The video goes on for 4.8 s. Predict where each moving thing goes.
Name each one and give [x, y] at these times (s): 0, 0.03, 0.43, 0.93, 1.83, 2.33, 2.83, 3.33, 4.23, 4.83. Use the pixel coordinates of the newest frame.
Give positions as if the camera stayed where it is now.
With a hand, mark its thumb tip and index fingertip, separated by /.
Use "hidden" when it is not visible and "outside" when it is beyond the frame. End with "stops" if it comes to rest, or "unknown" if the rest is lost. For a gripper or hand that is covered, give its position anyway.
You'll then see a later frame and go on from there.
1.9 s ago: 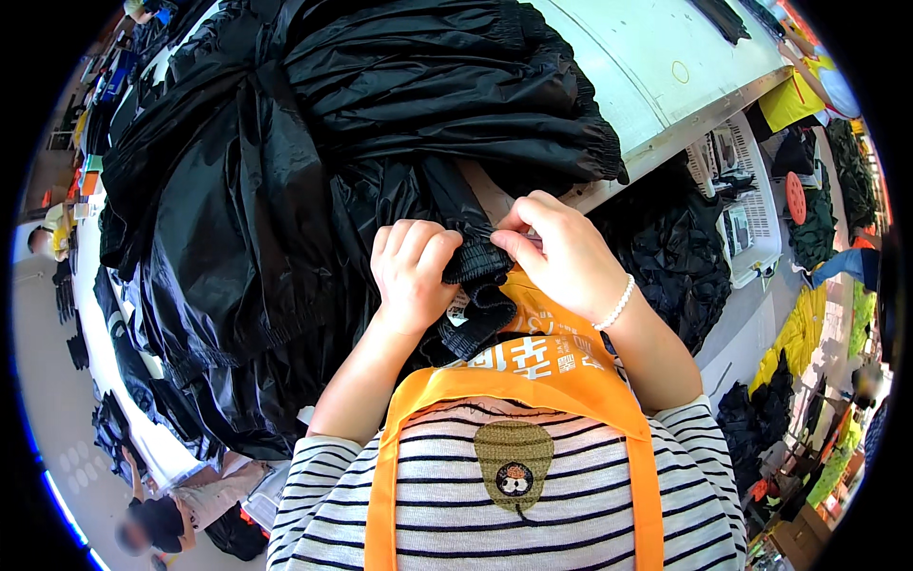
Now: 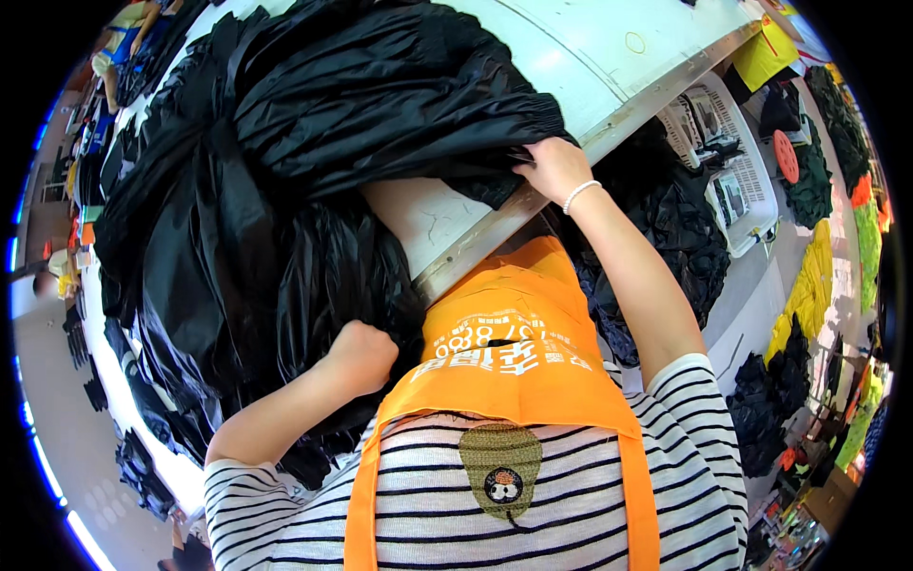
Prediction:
small metal thread snips: hidden hidden [460, 233] [546, 255] [574, 105] [530, 223] [570, 189] [568, 174] [542, 202] [544, 196]
black garment with elastic cuffs: [364, 293] [365, 293] [336, 267] [336, 267] hidden hidden hidden hidden hidden hidden
black garment with elastic cuffs: [478, 150] [478, 150] [421, 212] [469, 196] [457, 149] [473, 169] [458, 166] [473, 135] [471, 228] [472, 228]
left hand: [383, 365]/[376, 360] [381, 368]/[374, 365] [428, 244]/[445, 249] [454, 160]/[453, 209] [396, 177]/[420, 163] [403, 180]/[430, 171] [386, 196]/[382, 215] [494, 218]/[513, 149] [494, 235]/[472, 230] [497, 241]/[473, 232]
right hand: [516, 167]/[517, 149] [514, 161]/[519, 150] [450, 249]/[458, 246] [509, 279]/[503, 220] [565, 74]/[550, 90] [495, 218]/[488, 231] [525, 173]/[533, 182] [529, 162]/[538, 164] [514, 190]/[516, 198] [516, 197]/[515, 211]

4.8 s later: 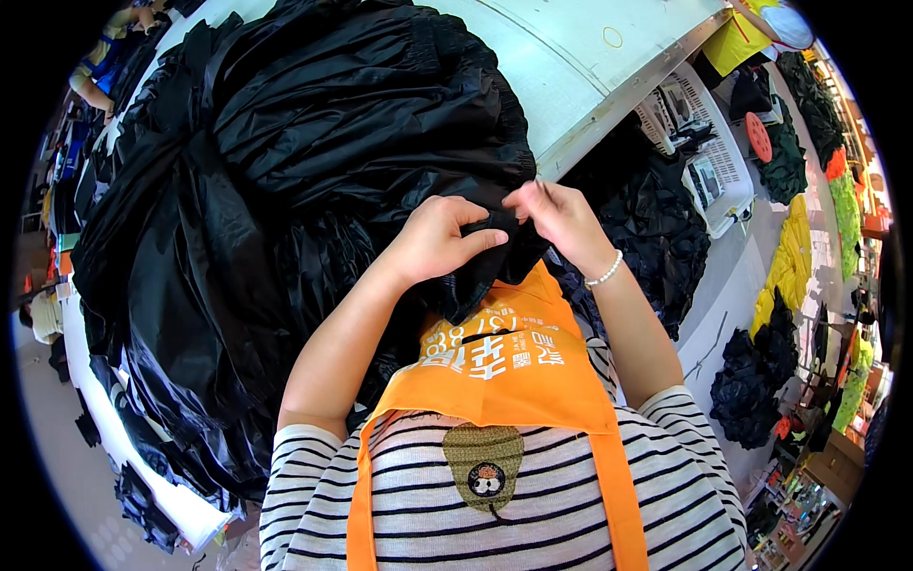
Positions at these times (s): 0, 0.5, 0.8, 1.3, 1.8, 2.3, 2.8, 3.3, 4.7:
small metal thread snips: [542, 193] [524, 238] [526, 229] [529, 215] [517, 218] [513, 221] [533, 214] [528, 228] [526, 220]
left hand: [498, 240]/[472, 232] [490, 243]/[470, 248] [488, 224]/[481, 228] [490, 233]/[469, 233] [498, 241]/[469, 237] [495, 245]/[470, 240] [495, 248]/[479, 239] [487, 232]/[469, 198] [476, 213]/[473, 173]
right hand: [516, 195]/[513, 209] [511, 222]/[527, 217] [539, 218]/[549, 204] [517, 219]/[522, 217] [506, 228]/[511, 219] [502, 232]/[504, 223] [506, 228]/[507, 222] [492, 239]/[495, 221] [488, 228]/[491, 214]

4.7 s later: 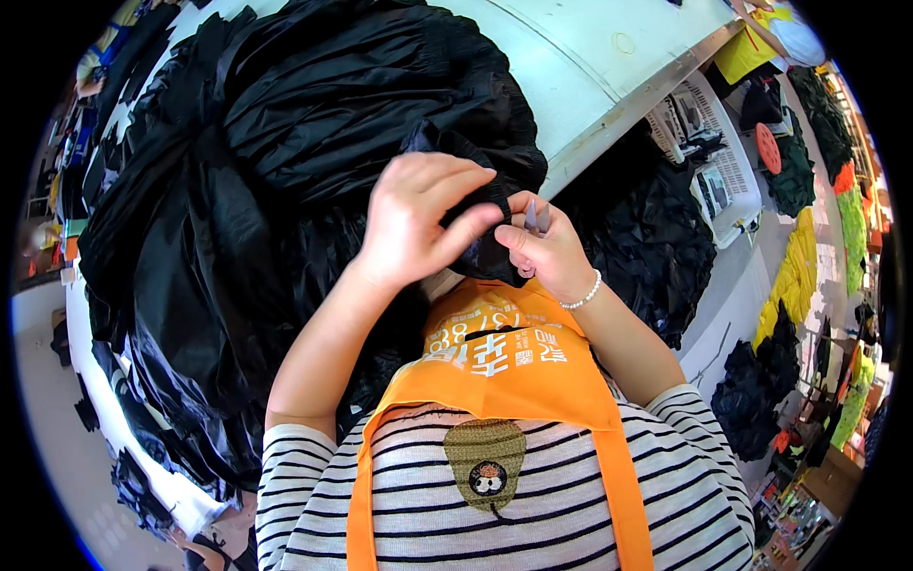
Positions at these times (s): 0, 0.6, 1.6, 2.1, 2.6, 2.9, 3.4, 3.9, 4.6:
small metal thread snips: [534, 224] [522, 215] [531, 207] [540, 202] [522, 223] [520, 225] [511, 225] [510, 228] [486, 258]
black garment with elastic cuffs: [478, 214] [480, 222] [482, 224] [483, 224] [485, 230] [483, 229] [482, 228] [479, 225] [448, 242]
left hand: [484, 216]/[482, 176] [479, 230]/[482, 213] [483, 236]/[480, 224] [481, 233]/[478, 223] [482, 231]/[481, 223] [480, 233]/[480, 224] [482, 234]/[482, 224] [485, 237]/[483, 227] [445, 220]/[438, 236]
right hand: [495, 231]/[499, 218] [500, 221]/[506, 210] [506, 203]/[504, 204] [525, 194]/[533, 192] [511, 236]/[518, 222] [507, 236]/[512, 224] [500, 236]/[505, 222] [500, 237]/[505, 224] [453, 266]/[449, 245]

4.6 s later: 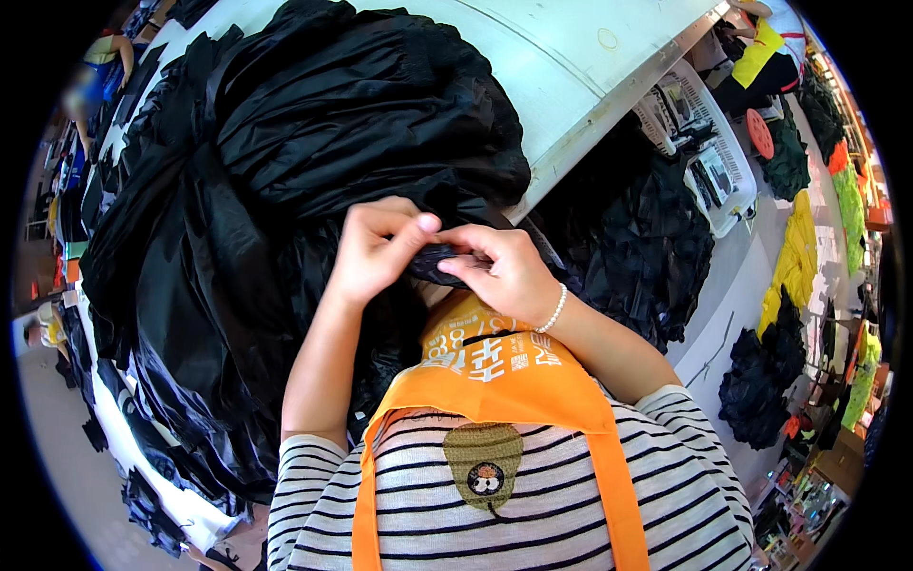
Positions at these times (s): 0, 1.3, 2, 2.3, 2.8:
small metal thread snips: [478, 260] [545, 218] [555, 206] [545, 222] [543, 205]
black garment with elastic cuffs: [439, 246] [455, 209] [458, 220] [459, 218] [473, 222]
left hand: [435, 224]/[429, 240] [461, 241]/[463, 239] [453, 259]/[457, 259] [456, 255]/[456, 240] [492, 238]/[477, 177]
right hand: [446, 269]/[441, 248] [505, 223]/[516, 185] [523, 213]/[524, 206] [515, 220]/[521, 232] [512, 194]/[510, 207]

